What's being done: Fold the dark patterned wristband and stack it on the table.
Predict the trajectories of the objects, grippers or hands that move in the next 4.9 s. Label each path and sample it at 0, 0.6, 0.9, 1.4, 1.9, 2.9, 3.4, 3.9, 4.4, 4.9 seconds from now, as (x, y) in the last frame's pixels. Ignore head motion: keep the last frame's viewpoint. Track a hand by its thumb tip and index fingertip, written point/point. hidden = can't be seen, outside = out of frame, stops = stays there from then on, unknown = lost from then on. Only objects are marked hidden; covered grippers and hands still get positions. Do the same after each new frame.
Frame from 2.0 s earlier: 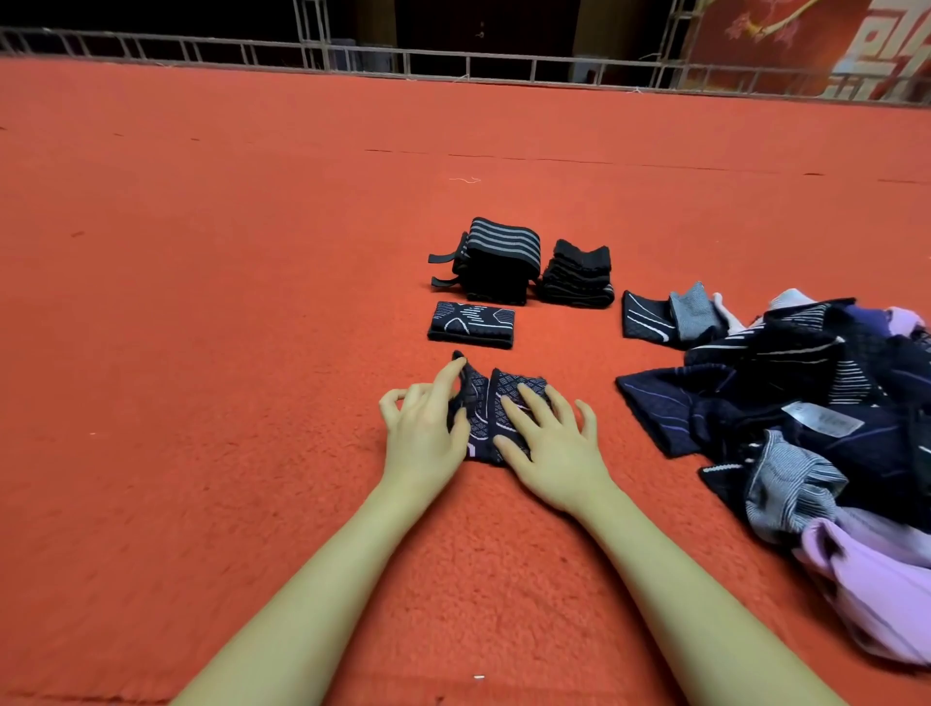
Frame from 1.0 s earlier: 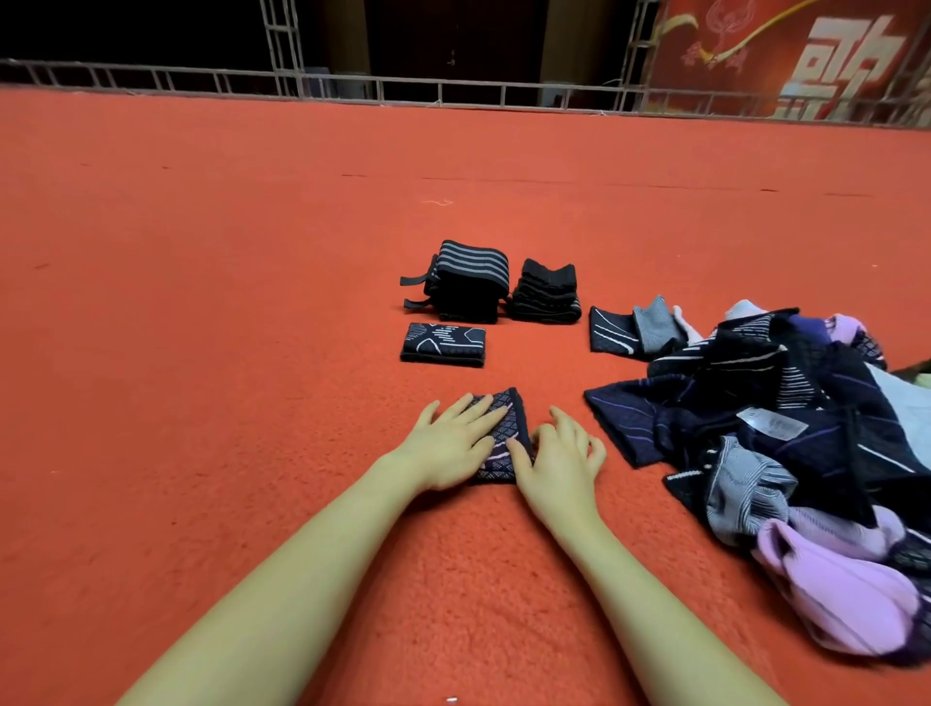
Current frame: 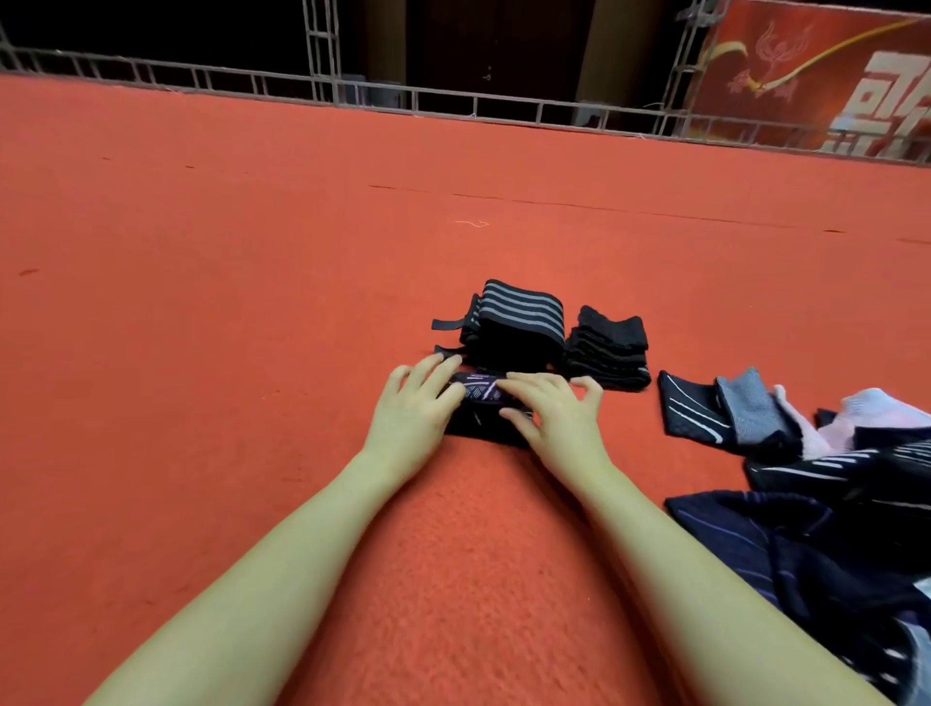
navy wristband with purple lines: (756, 542) (756, 542) (756, 542) (734, 521) (738, 536) (563, 573) (572, 557) (572, 562) (569, 569) (526, 557)
left hand: (448, 400)/(450, 400) (463, 427)/(471, 381) (507, 449)/(512, 397) (678, 558)/(690, 516) (683, 564)/(677, 541) (498, 609)/(488, 572) (629, 646)/(627, 576) (639, 637)/(639, 565) (586, 592)/(587, 532) (473, 600)/(431, 581)
right hand: (500, 410)/(499, 390) (516, 437)/(507, 393) (565, 471)/(560, 423) (710, 622)/(753, 599) (712, 573)/(703, 559) (607, 598)/(595, 577) (675, 627)/(727, 640) (705, 627)/(717, 578) (641, 606)/(646, 592) (563, 614)/(544, 587)

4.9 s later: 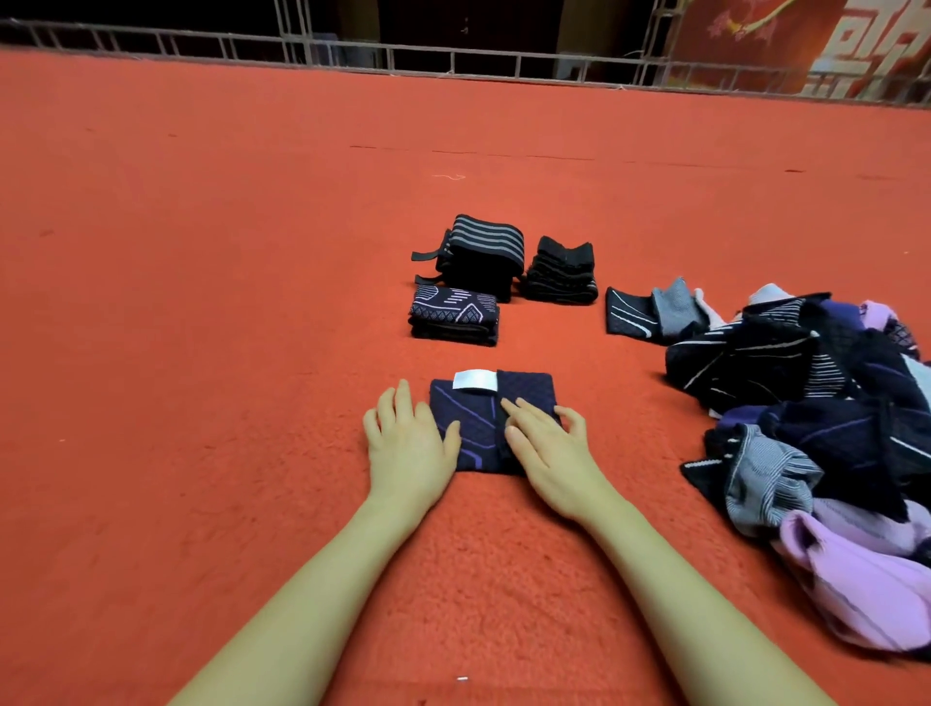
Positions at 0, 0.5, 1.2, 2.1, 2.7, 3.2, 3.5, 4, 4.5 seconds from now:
navy wristband with purple lines: (490, 421) (487, 424) (554, 427) (534, 420) (509, 344) (547, 305) (545, 319) (546, 316) (557, 314)
left hand: (448, 446)/(416, 435) (447, 446)/(441, 394) (553, 382)/(537, 354) (525, 410)/(538, 366) (491, 338)/(489, 330) (520, 332)/(520, 322) (511, 367)/(516, 341) (533, 331)/(533, 305) (547, 329)/(543, 301)
right hand: (507, 430)/(499, 427) (506, 443)/(501, 396) (596, 400)/(577, 386) (546, 419)/(558, 411) (523, 333)/(528, 327) (564, 309)/(562, 294) (553, 341)/(555, 319) (559, 353)/(557, 338) (571, 342)/(573, 331)

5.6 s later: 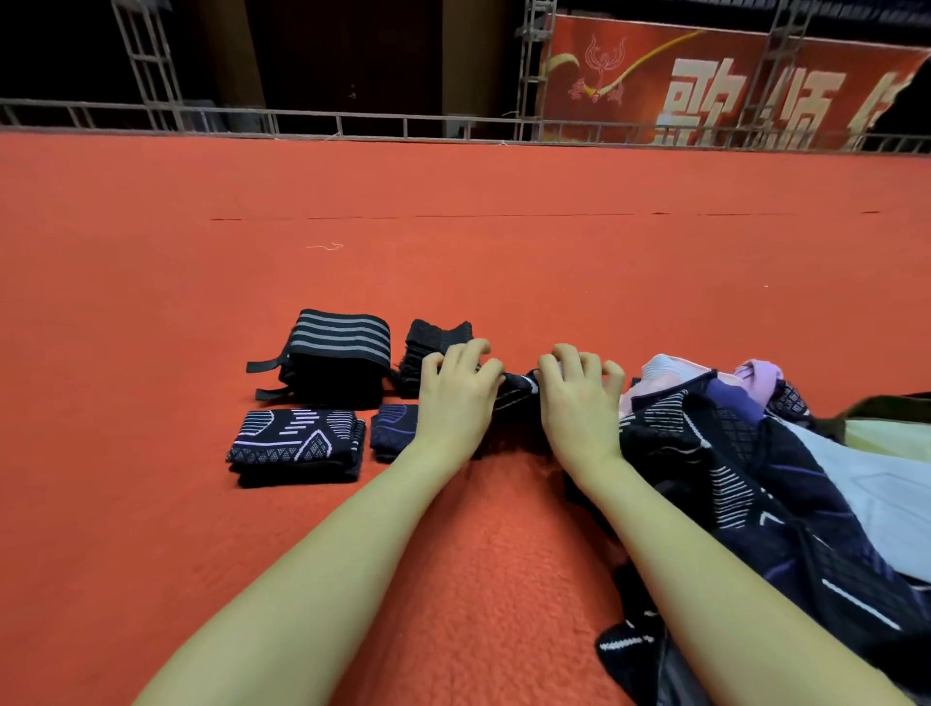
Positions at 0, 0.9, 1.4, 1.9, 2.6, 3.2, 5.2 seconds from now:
black and grey wristband with white lines: (519, 400) (421, 630) (384, 640) (346, 649) (360, 650) (371, 633) hidden
left hand: (492, 378)/(488, 384) (390, 620)/(375, 577) unknown
right hand: (552, 377)/(551, 371) (443, 637)/(463, 611) unknown

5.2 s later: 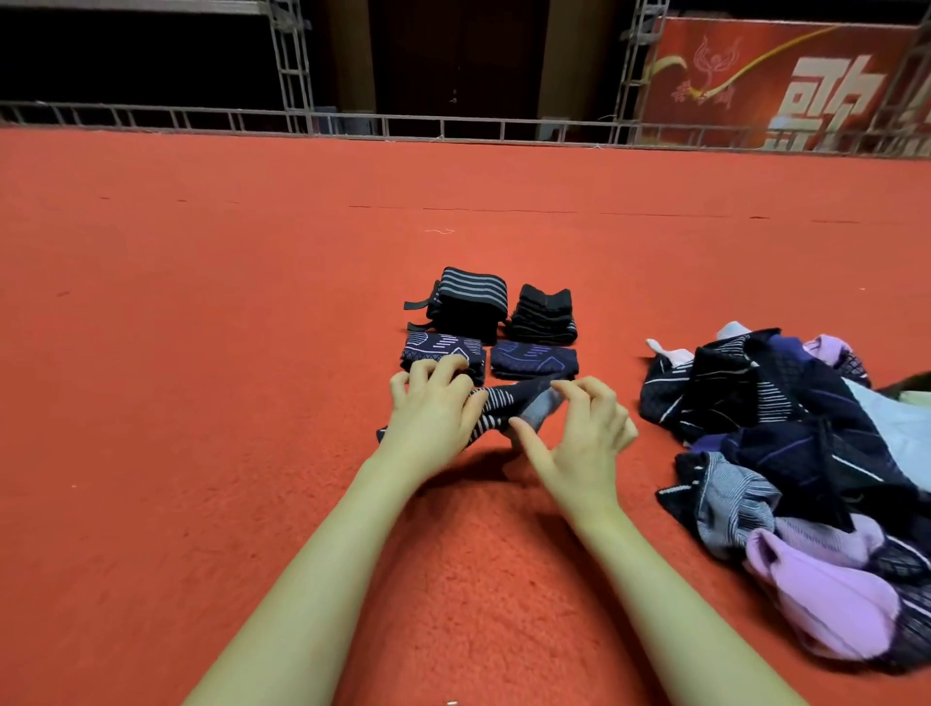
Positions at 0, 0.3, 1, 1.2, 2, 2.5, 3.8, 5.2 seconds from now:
black and grey wristband with white lines: hidden (477, 428) (463, 418) (466, 424) (471, 434) (471, 436) (463, 437) (494, 438)

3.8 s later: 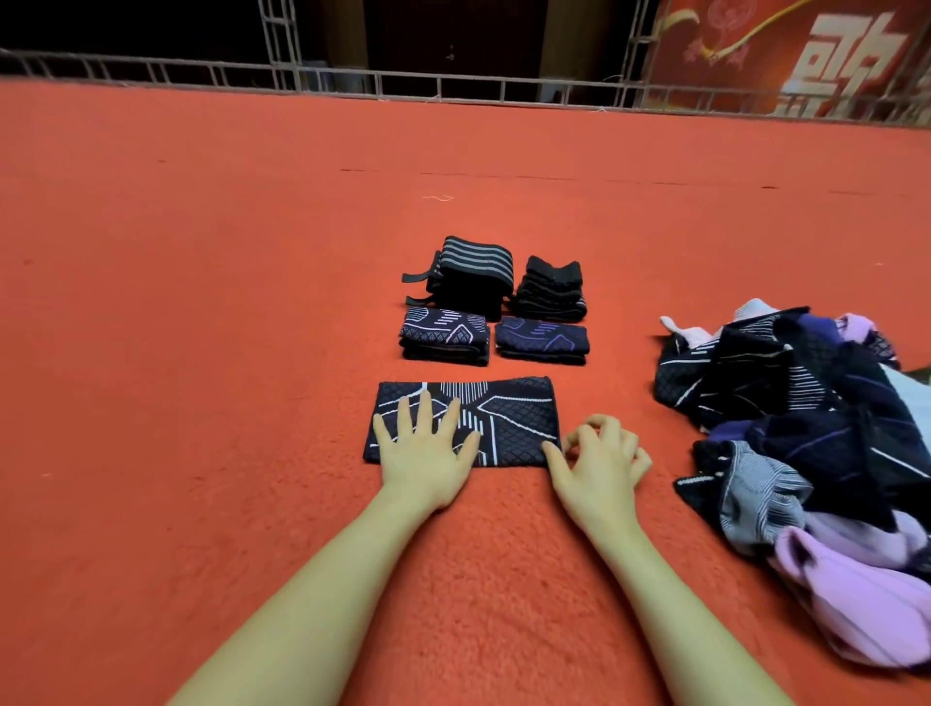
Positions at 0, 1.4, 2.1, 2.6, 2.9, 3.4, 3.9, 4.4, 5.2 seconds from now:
black and grey wristband with white lines: (468, 422) (501, 423) (473, 427) (474, 427) (473, 424) (518, 419) (522, 424) (530, 373) (542, 331)
left hand: (474, 430)/(455, 393) (524, 453)/(520, 414) (444, 435)/(402, 423) (439, 467)/(410, 448) (434, 432)/(429, 426) (519, 429)/(525, 392) (515, 421)/(528, 382) (513, 339)/(518, 321) (535, 351)/(530, 325)
right hand: (546, 444)/(561, 456) (585, 434)/(595, 427) (488, 433)/(487, 403) (500, 448)/(487, 404) (497, 448)/(486, 403) (548, 414)/(551, 399) (536, 431)/(553, 430) (549, 347)/(551, 340) (553, 346)/(557, 332)

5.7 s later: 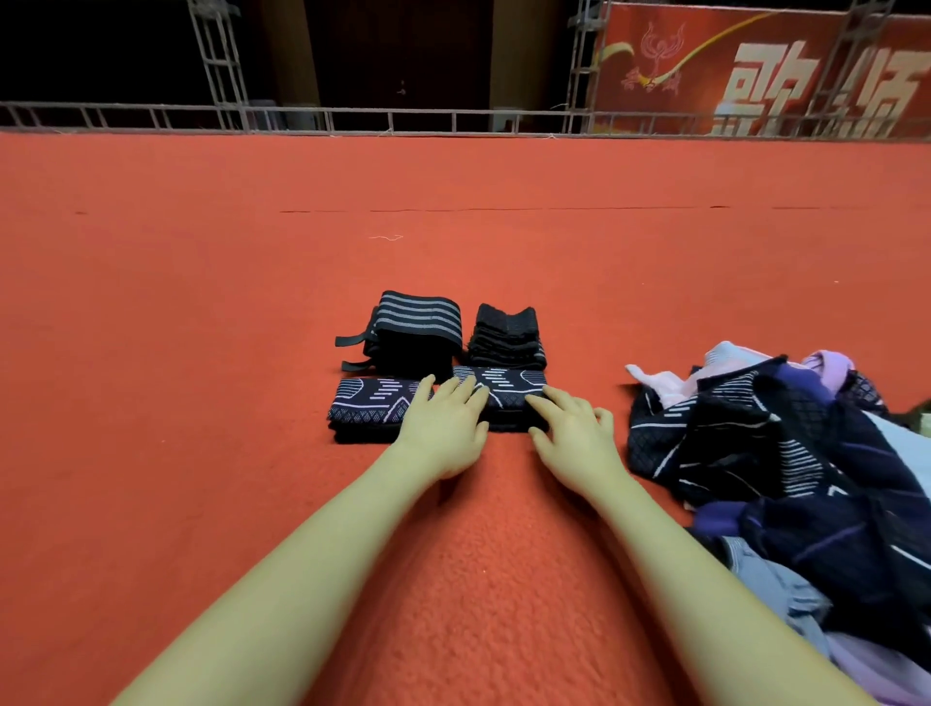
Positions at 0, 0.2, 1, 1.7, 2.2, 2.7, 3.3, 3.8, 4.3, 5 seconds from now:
black wristband with grey striped lining: (771, 595) (771, 595) (705, 569) (471, 577) (461, 564) (471, 561) (458, 534) (450, 559) (438, 570) (428, 554)
left hand: (487, 411)/(486, 372) (505, 466)/(501, 438) (692, 578)/(701, 527) (429, 542)/(440, 542) (474, 618)/(456, 565) (455, 576)/(457, 564) (349, 545)/(367, 539) (413, 537)/(405, 513) (386, 566)/(390, 569) (337, 535)/(351, 534)
right hand: (530, 420)/(525, 384) (550, 449)/(544, 422) (716, 585)/(737, 571) (505, 558)/(502, 555) (474, 543)/(471, 547) (487, 533)/(482, 549) (539, 505)/(544, 527) (463, 550)/(446, 501) (444, 505)/(456, 531) (501, 503)/(502, 528)

